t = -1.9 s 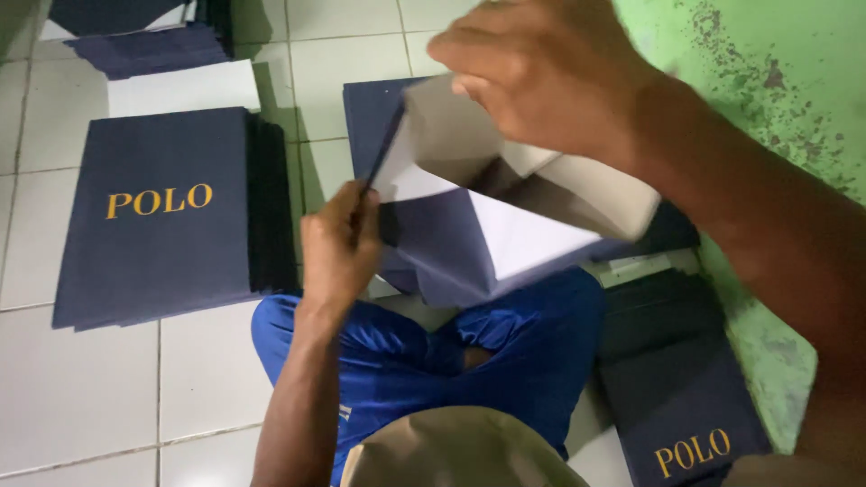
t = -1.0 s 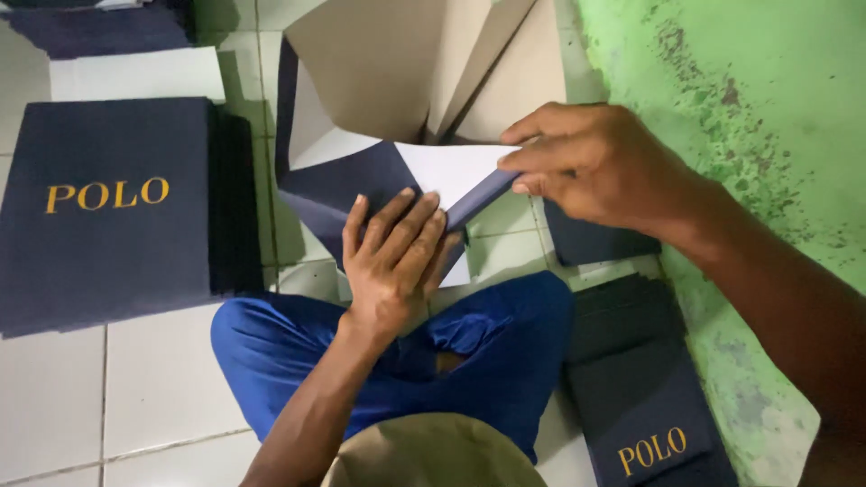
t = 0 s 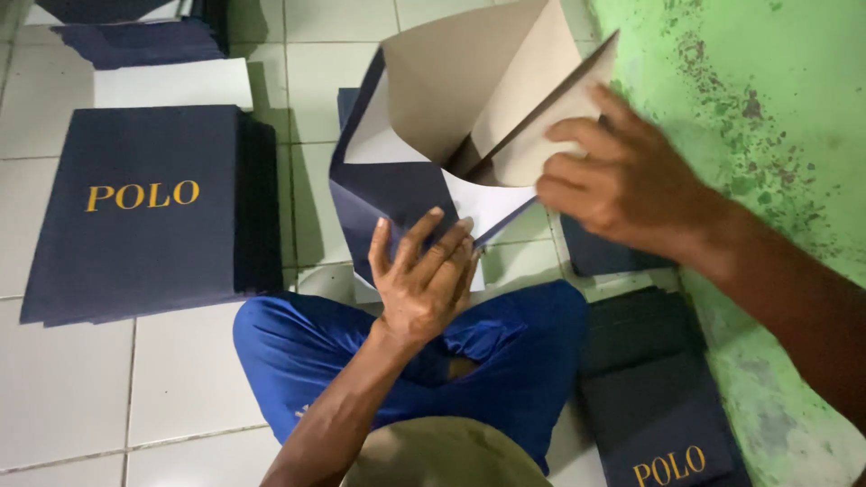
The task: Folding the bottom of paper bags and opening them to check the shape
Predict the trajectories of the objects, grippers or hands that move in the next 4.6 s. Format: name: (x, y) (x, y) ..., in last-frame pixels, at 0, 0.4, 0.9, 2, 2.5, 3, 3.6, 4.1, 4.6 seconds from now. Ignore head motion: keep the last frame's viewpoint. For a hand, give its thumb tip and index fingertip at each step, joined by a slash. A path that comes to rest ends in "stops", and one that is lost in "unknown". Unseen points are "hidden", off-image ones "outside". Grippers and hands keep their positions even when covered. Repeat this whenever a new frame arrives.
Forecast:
navy POLO paper bag: (453, 160) (457, 145) (489, 156) (494, 171) (426, 148) (408, 122) (453, 163) (462, 154) (445, 163)
left hand: (473, 246)/(469, 247) (437, 221)/(432, 191) (449, 215)/(445, 201) (431, 223)/(419, 224) (308, 151)/(340, 148) (508, 196)/(536, 143) (327, 130)/(343, 134) (431, 255)/(431, 167) (372, 199)/(414, 193)
right hand: (547, 177)/(548, 183) (599, 131)/(568, 120) (473, 227)/(485, 220) (513, 228)/(522, 217) (486, 58)/(503, 43) (494, 1)/(513, 5) (572, 113)/(580, 39) (492, 214)/(465, 134) (517, 219)/(471, 172)

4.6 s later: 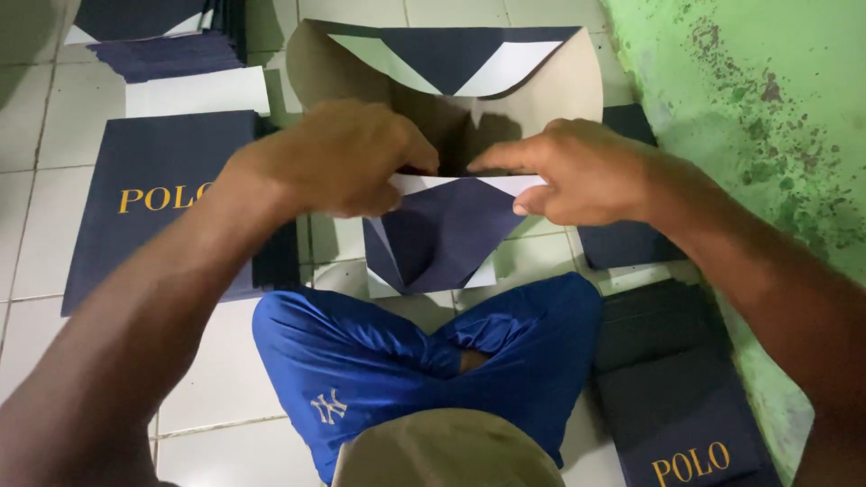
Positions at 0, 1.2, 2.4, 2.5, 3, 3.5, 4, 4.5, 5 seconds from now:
navy POLO paper bag: (449, 156) (472, 169) (450, 162) (449, 163) (442, 170) (453, 158) (440, 144) (460, 143) (488, 157)
left hand: (379, 191)/(420, 185) (399, 240)/(427, 248) (393, 219)/(383, 169) (394, 217)/(379, 170) (395, 221)/(414, 161) (320, 157)/(312, 139) (392, 237)/(344, 199) (385, 215)/(369, 188) (393, 206)/(380, 168)
right hand: (521, 209)/(476, 164) (532, 216)/(515, 209) (517, 197)/(503, 158) (487, 206)/(472, 145) (425, 226)/(430, 151) (429, 222)/(432, 143) (409, 220)/(384, 172) (410, 219)/(384, 179) (378, 178)/(409, 168)

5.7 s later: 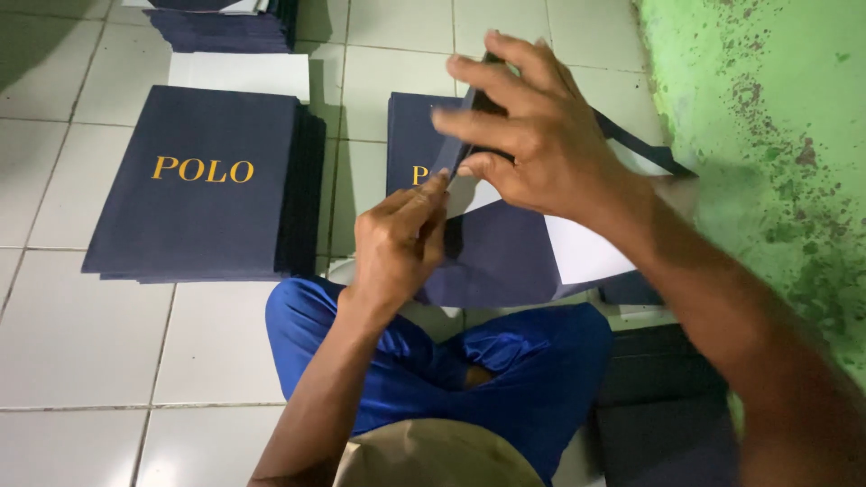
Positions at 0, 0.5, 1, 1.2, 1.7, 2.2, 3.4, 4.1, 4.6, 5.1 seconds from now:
navy POLO paper bag: (548, 203) (557, 211) (566, 231) (561, 238) (557, 249) (541, 270) (485, 174) (480, 160) (475, 153) (491, 155)
left hand: (437, 203)/(447, 173) (458, 189)/(456, 166) (463, 187)/(466, 173) (461, 185)/(463, 179) (467, 182)/(471, 175) (465, 180)/(466, 163) (373, 199)/(371, 175) (371, 192)/(366, 173) (520, 233)/(509, 223) (534, 234)/(527, 225)
right hand: (462, 166)/(450, 113) (470, 176)/(464, 167) (510, 133)/(498, 161) (506, 128)/(495, 148) (482, 176)/(476, 168) (503, 111)/(499, 122) (537, 196)/(541, 144) (590, 219)/(576, 189) (594, 202)/(579, 191) (608, 196)/(581, 212)

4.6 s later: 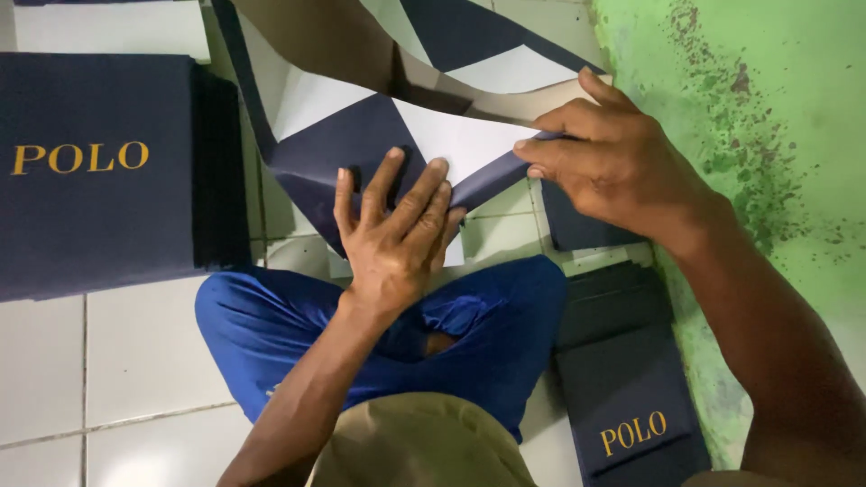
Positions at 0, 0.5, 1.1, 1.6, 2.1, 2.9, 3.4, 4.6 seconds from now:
navy POLO paper bag: (399, 115) (416, 117) (416, 108) (421, 102) (437, 114) (457, 132) (461, 129) (476, 156)
left hand: (460, 204)/(447, 193) (474, 204)/(466, 194) (474, 197)/(475, 198) (452, 207)/(451, 208) (411, 192)/(402, 161) (431, 218)/(429, 203) (416, 209)/(405, 192) (399, 123)/(396, 137)
right hand: (537, 159)/(519, 150) (550, 153)/(522, 175) (514, 157)/(502, 173) (538, 117)/(521, 129) (582, 96)/(569, 85) (434, 207)/(442, 200) (481, 206)/(500, 202) (533, 13)/(536, 23)

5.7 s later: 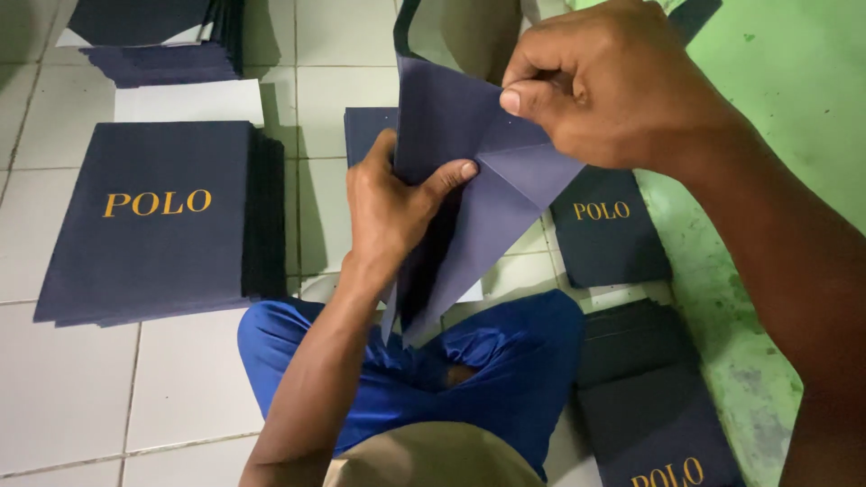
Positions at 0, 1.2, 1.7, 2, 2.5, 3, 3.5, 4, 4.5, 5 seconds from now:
navy POLO paper bag: (480, 176) (471, 203) (467, 229) (467, 219) (453, 213) (474, 251) (514, 269) (533, 268) (534, 288) (538, 284)
left hand: (473, 168)/(415, 167) (467, 167)/(449, 98) (472, 181)/(468, 111) (446, 172)/(436, 104) (421, 153)/(418, 100) (461, 198)/(451, 148) (517, 264)/(502, 229) (500, 241)/(498, 237) (505, 208)/(479, 231) (524, 219)/(490, 195)
right hand: (507, 92)/(520, 105) (496, 108)/(493, 107) (501, 102)/(515, 122) (565, 115)/(538, 87) (577, 191)/(568, 175) (564, 194)/(562, 177) (529, 197)/(536, 185) (512, 218)/(507, 172) (504, 195)/(504, 195) (511, 165)/(506, 167)

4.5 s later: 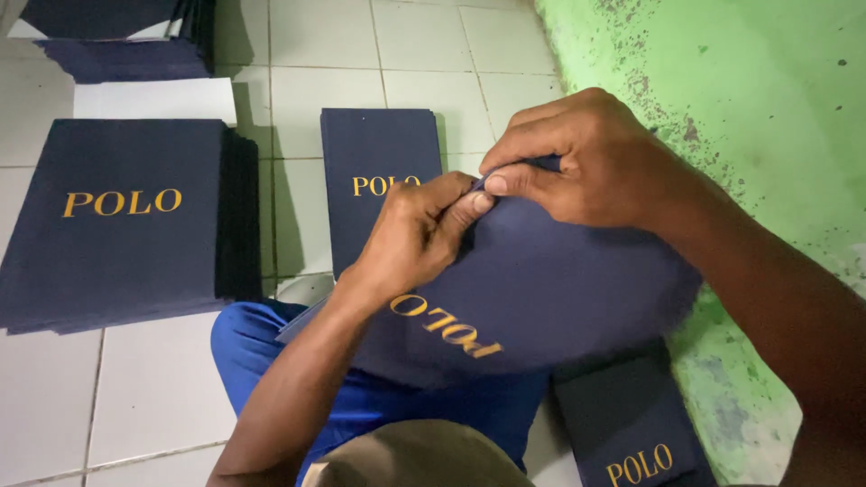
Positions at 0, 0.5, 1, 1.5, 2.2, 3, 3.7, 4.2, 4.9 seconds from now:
navy POLO paper bag: (514, 277) (517, 275) (510, 268) (505, 266) (482, 234) (441, 145) (419, 154) (437, 198) (437, 211)
left hand: (485, 201)/(460, 223) (503, 213)/(470, 190) (462, 225)/(424, 228) (459, 212)/(438, 215) (392, 158)/(389, 170) (342, 27)/(363, 55) (382, 203)/(385, 206) (394, 156)/(371, 190) (439, 208)/(398, 193)
right hand: (485, 187)/(484, 187) (490, 160)/(485, 162) (491, 156)/(490, 161) (463, 167)/(465, 169) (542, 144)/(527, 129) (521, 112)/(541, 146) (465, 192)/(485, 149) (465, 150)/(470, 139) (464, 142)/(475, 154)

